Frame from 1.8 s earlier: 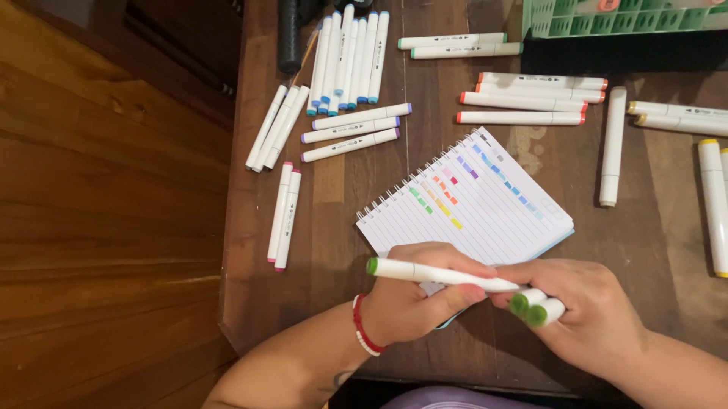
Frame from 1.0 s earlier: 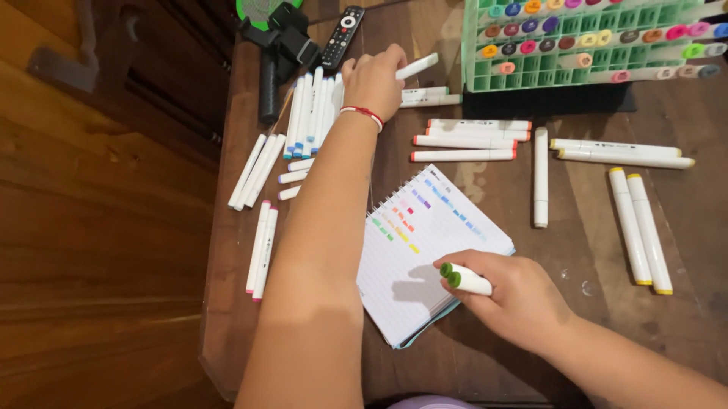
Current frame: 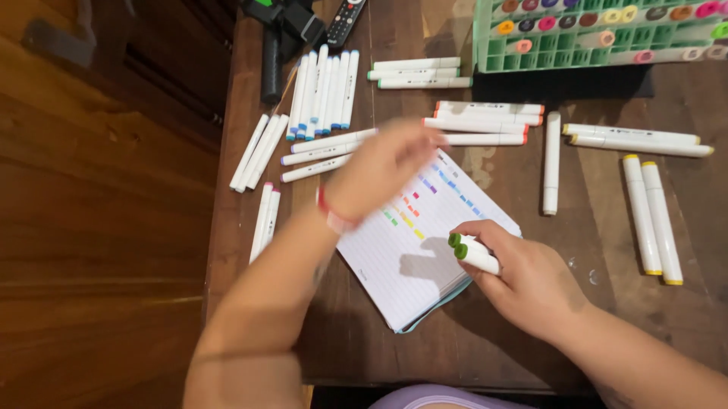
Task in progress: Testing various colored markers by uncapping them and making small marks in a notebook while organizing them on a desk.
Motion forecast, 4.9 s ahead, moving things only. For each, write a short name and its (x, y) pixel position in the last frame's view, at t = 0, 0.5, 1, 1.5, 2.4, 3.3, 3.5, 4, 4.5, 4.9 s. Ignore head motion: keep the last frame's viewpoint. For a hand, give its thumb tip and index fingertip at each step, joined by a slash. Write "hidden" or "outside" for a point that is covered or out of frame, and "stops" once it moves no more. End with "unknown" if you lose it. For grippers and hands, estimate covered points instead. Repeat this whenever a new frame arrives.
white marker with green ends: (468, 243) (413, 262) (405, 251) (401, 271) (354, 217) (351, 229) (349, 237) (386, 306) (401, 83) (417, 48)
white marker with olive green ends: (479, 259) (471, 281) (493, 281) (480, 282) (460, 309) (461, 309) (476, 296) (465, 313) (470, 268) (458, 257)
left hand: (429, 151)/(445, 145) (394, 270)/(389, 255) (386, 258)/(388, 239) (433, 293)/(433, 283) (389, 217)/(377, 207) (384, 219)/(367, 230) (390, 236)/(376, 238) (426, 304)/(417, 292) (398, 113)/(388, 103) (397, 55)/(416, 50)
right hand: (470, 265)/(460, 238) (456, 289)/(455, 284) (468, 283)/(459, 279) (453, 295)/(439, 275) (469, 320)/(457, 302) (476, 319)/(457, 300) (457, 298)/(446, 283) (459, 304)/(430, 286) (454, 281)/(455, 239) (475, 270)/(453, 265)

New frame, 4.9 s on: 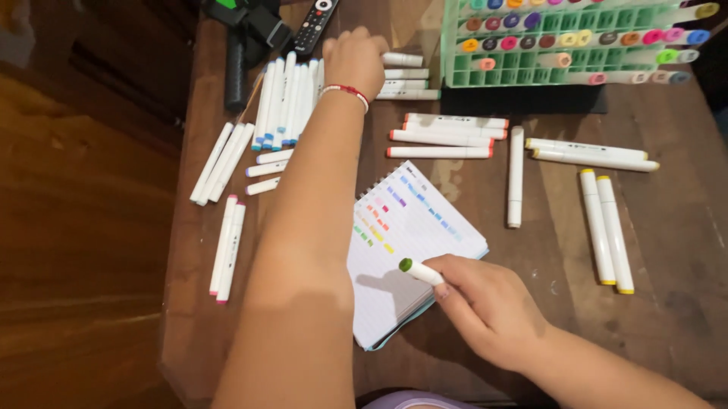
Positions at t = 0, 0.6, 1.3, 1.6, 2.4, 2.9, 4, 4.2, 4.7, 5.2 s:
white marker with olive green ends: (423, 273) (424, 250) (333, 243) (367, 258) (365, 308) (269, 236) (328, 241) (329, 243) (316, 245) (332, 281)
left hand: (365, 64)/(384, 60) (384, 161)/(394, 150) (342, 240)/(369, 252) (396, 286)/(402, 265) (388, 312)/(398, 316) (285, 225)/(293, 230) (367, 231)/(349, 256) (365, 231)/(349, 251) (358, 231)/(341, 253) (354, 285)/(371, 289)
right hand: (440, 286)/(419, 280) (438, 269)/(418, 262) (420, 291)/(402, 259) (416, 291)/(422, 311) (407, 331)/(404, 291) (410, 316)/(395, 312) (402, 330)/(417, 333) (402, 331)/(416, 332) (399, 330)/(405, 323) (406, 306)/(396, 308)

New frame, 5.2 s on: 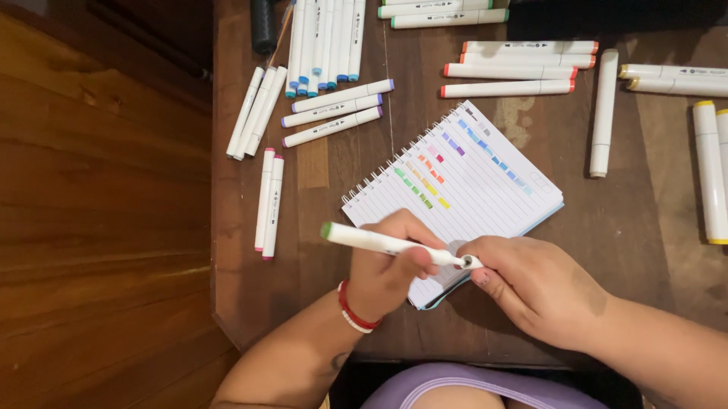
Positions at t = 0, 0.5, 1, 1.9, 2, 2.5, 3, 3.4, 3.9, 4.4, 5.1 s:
white marker with olive green ends: (392, 245) (422, 251) outside outside outside outside outside stops
left hand: (424, 252)/(437, 254) (469, 253)/(463, 265) outside outside outside outside outside outside outside outside outside
right hand: (475, 273)/(460, 273) (480, 282)/(468, 278) (489, 257)/(471, 245) (493, 260)/(476, 253) (492, 261)/(475, 254) (493, 258)/(474, 252) (495, 256)/(477, 250) (498, 259)/(479, 252) (502, 260)/(483, 252) (500, 263)/(478, 257) (497, 264)/(477, 255)

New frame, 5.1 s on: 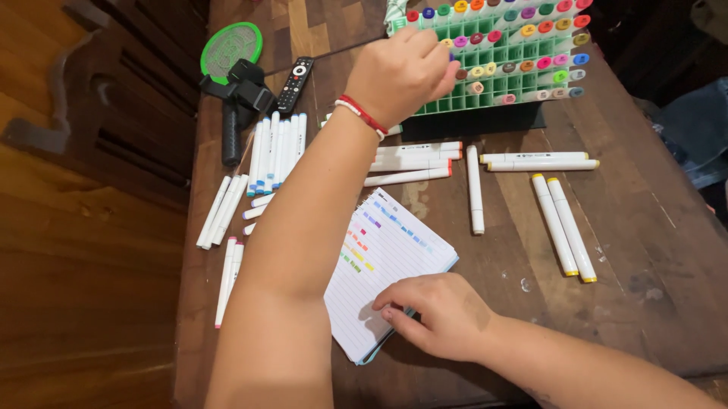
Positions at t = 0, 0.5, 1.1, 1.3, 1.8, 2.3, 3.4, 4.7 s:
white marker with brown ends: hidden hidden hidden (403, 328) (380, 306) (317, 290) (346, 279) (236, 268)
white marker with maroon ends: hidden hidden hidden hidden (390, 274) (311, 272) (393, 257) (370, 344)
white marker with peach ends: hidden hidden hidden hidden (418, 301) (366, 276) (433, 272) (410, 345)
white marker with magenta ends: hidden hidden (416, 312) (379, 318) (409, 288) (314, 250) (429, 251) (395, 361)
left hand: (455, 59)/(430, 68) (479, 56)/(448, 73) (439, 321)/(382, 318) (381, 309)/(335, 332) (391, 330)/(372, 247) (334, 273)/(350, 264) (333, 270)/(376, 252) (269, 257)/(263, 256)
right hand: (388, 311)/(377, 307) (392, 299)/(381, 298) (403, 317)/(393, 278) (389, 332)/(370, 310) (381, 338)/(377, 334) (374, 334)/(360, 328) (389, 308)/(394, 311) (413, 337)/(387, 323)

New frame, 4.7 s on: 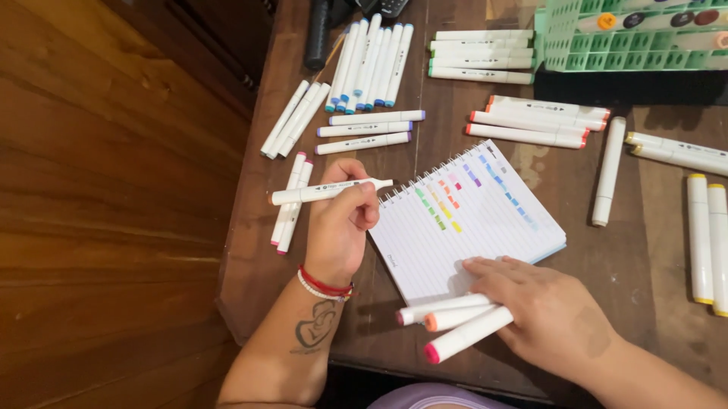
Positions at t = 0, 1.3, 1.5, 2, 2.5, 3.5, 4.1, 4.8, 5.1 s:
white marker with brown ends: (330, 191) (348, 192) (362, 192) (359, 195) (363, 202) (395, 216) (428, 266) (447, 208) (589, 199)
white marker with maroon ends: (446, 308) (443, 321) (439, 326) (439, 327) (439, 331) (479, 225) (461, 264) (578, 181) outside
white marker with peach ends: (472, 315) (464, 325) (462, 325) (461, 328) (460, 330) (510, 238) (496, 265) (614, 196) outside
white marker with magenta ends: (472, 333) (467, 344) (467, 348) (468, 350) (467, 352) (537, 226) (511, 254) (660, 191) outside
left hand: (369, 188)/(362, 185) (391, 190)/(386, 179) (394, 194)/(392, 184) (395, 185)/(373, 195) (397, 188)/(376, 201) (406, 215)/(419, 214) (451, 281)/(458, 271) (474, 233)/(458, 240) (609, 225)/(557, 245)
right hand: (497, 314)/(473, 293) (499, 325)/(477, 306) (510, 325)/(477, 305) (506, 327)/(482, 307) (508, 329)/(478, 304) (489, 277)/(480, 280) (474, 299)/(466, 302) (550, 219)/(555, 245) outside

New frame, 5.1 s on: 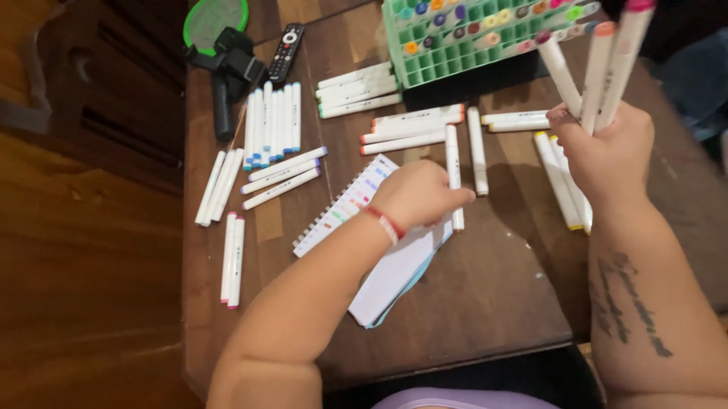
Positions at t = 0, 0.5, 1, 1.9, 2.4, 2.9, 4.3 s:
white marker with brown ends: (454, 177) (467, 161) (469, 161) (469, 161) (467, 154) (469, 147) (469, 147)
white marker with maroon ends: (561, 75) (557, 75) (549, 78) (546, 77) (543, 80) (438, 192) (371, 248)
white marker with peach ends: (595, 80) (587, 83) (581, 86) (577, 86) (573, 87) (465, 194) (461, 224)
white marker with magenta ends: (622, 62) (606, 68) (601, 71) (597, 71) (593, 72) (470, 169) (474, 206)
white marker with orange ends: (417, 115) (417, 115) (439, 108) (422, 113) (413, 115) stops
white marker with coral ends: (419, 124) (419, 124) (440, 118) (421, 121) (411, 125) stops
left hand: (466, 192)/(436, 221) (473, 160)/(452, 173) (429, 152)/(423, 135) (428, 141)/(438, 106) (442, 156)/(466, 143) (432, 203)/(430, 202) (386, 248)/(385, 237)
right hand: (561, 115)/(552, 117) (559, 111)/(562, 129) (554, 115)/(551, 121) (550, 115)/(548, 123) (547, 116)/(552, 132) (442, 225)/(433, 232) (439, 253)/(422, 244)

